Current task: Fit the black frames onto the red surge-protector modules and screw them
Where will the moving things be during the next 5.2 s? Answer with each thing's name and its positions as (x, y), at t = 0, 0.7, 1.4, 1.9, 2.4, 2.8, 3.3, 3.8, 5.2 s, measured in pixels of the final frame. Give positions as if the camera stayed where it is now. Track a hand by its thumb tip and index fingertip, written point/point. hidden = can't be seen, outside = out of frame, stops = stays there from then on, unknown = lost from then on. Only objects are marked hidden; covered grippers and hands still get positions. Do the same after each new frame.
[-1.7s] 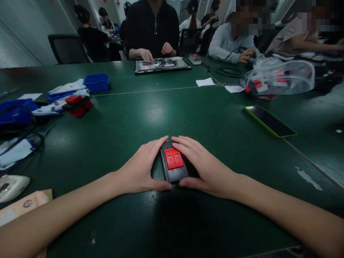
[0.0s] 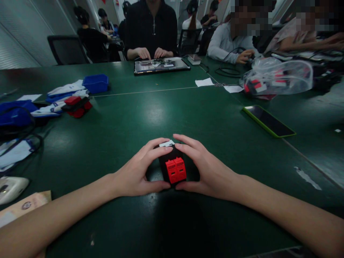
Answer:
red and white surge-protector module with black frame: (173, 163) (174, 166) (173, 156) (172, 152) (173, 151) (173, 151) (170, 147) (170, 147) (169, 150)
small black clamp bracket: hidden hidden hidden hidden hidden hidden hidden (153, 185) (161, 182)
left hand: (167, 187)/(173, 149) (159, 173)/(172, 150) (158, 164)/(163, 148) (156, 159)/(160, 144) (161, 162)/(164, 146) (165, 171)/(169, 138) (167, 162)/(169, 137) (169, 160)/(168, 136) (169, 164)/(170, 138)
right hand: (179, 184)/(173, 147) (180, 188)/(174, 145) (183, 168)/(175, 139) (185, 159)/(181, 136) (183, 163)/(186, 159) (179, 174)/(175, 173) (175, 178)/(170, 176) (159, 214)/(145, 189) (168, 185)/(167, 187)

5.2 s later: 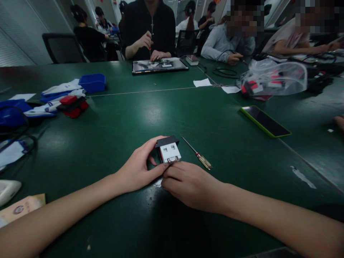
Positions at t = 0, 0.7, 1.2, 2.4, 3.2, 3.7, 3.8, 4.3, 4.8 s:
small black clamp bracket: (160, 183) (168, 167) (169, 168) (170, 168) (170, 168) (173, 167) (174, 167) (174, 164) (174, 163)
left hand: (167, 165)/(169, 138) (168, 169)/(168, 138) stops
right hand: (167, 185)/(166, 188) (176, 172)/(175, 173) (173, 172)/(173, 172) (177, 172)/(176, 171) (179, 171)/(175, 172) (182, 171)/(180, 171) (182, 172)/(185, 172) (183, 166)/(182, 167) (183, 165)/(182, 166)

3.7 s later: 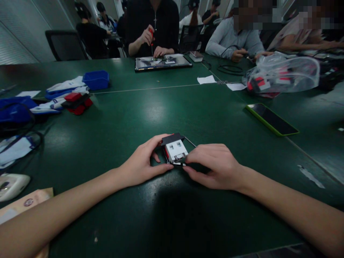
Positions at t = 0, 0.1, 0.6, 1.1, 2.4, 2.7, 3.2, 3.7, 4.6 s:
red and white surge-protector module with black frame: (175, 148) (175, 149) (174, 148) (174, 148) (173, 149) (171, 148) (168, 148) stops
left hand: (173, 167)/(173, 135) (173, 167)/(173, 136) (174, 167)/(173, 136) (174, 168)/(173, 136) (174, 167)/(172, 137) (175, 165)/(172, 136) (175, 163)/(168, 137) (176, 166)/(168, 136) (177, 161)/(171, 142)
right hand: (187, 168)/(185, 168) (187, 169)/(190, 169) (187, 163)/(187, 164) (188, 162)/(187, 163) (186, 163)/(182, 160) (184, 162)/(183, 161) (179, 164)/(180, 165) (178, 167)/(178, 166) (182, 167)/(182, 157)

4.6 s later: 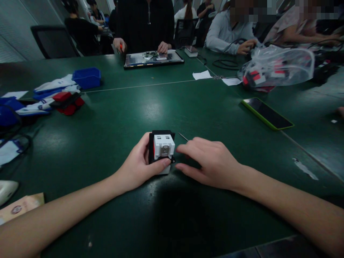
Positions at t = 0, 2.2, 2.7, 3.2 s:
small screwdriver with red and amber handle: (184, 138) (201, 179) (203, 180) hidden
right hand: (177, 166)/(177, 155) (208, 212)/(204, 227) (200, 205)/(199, 218) unknown

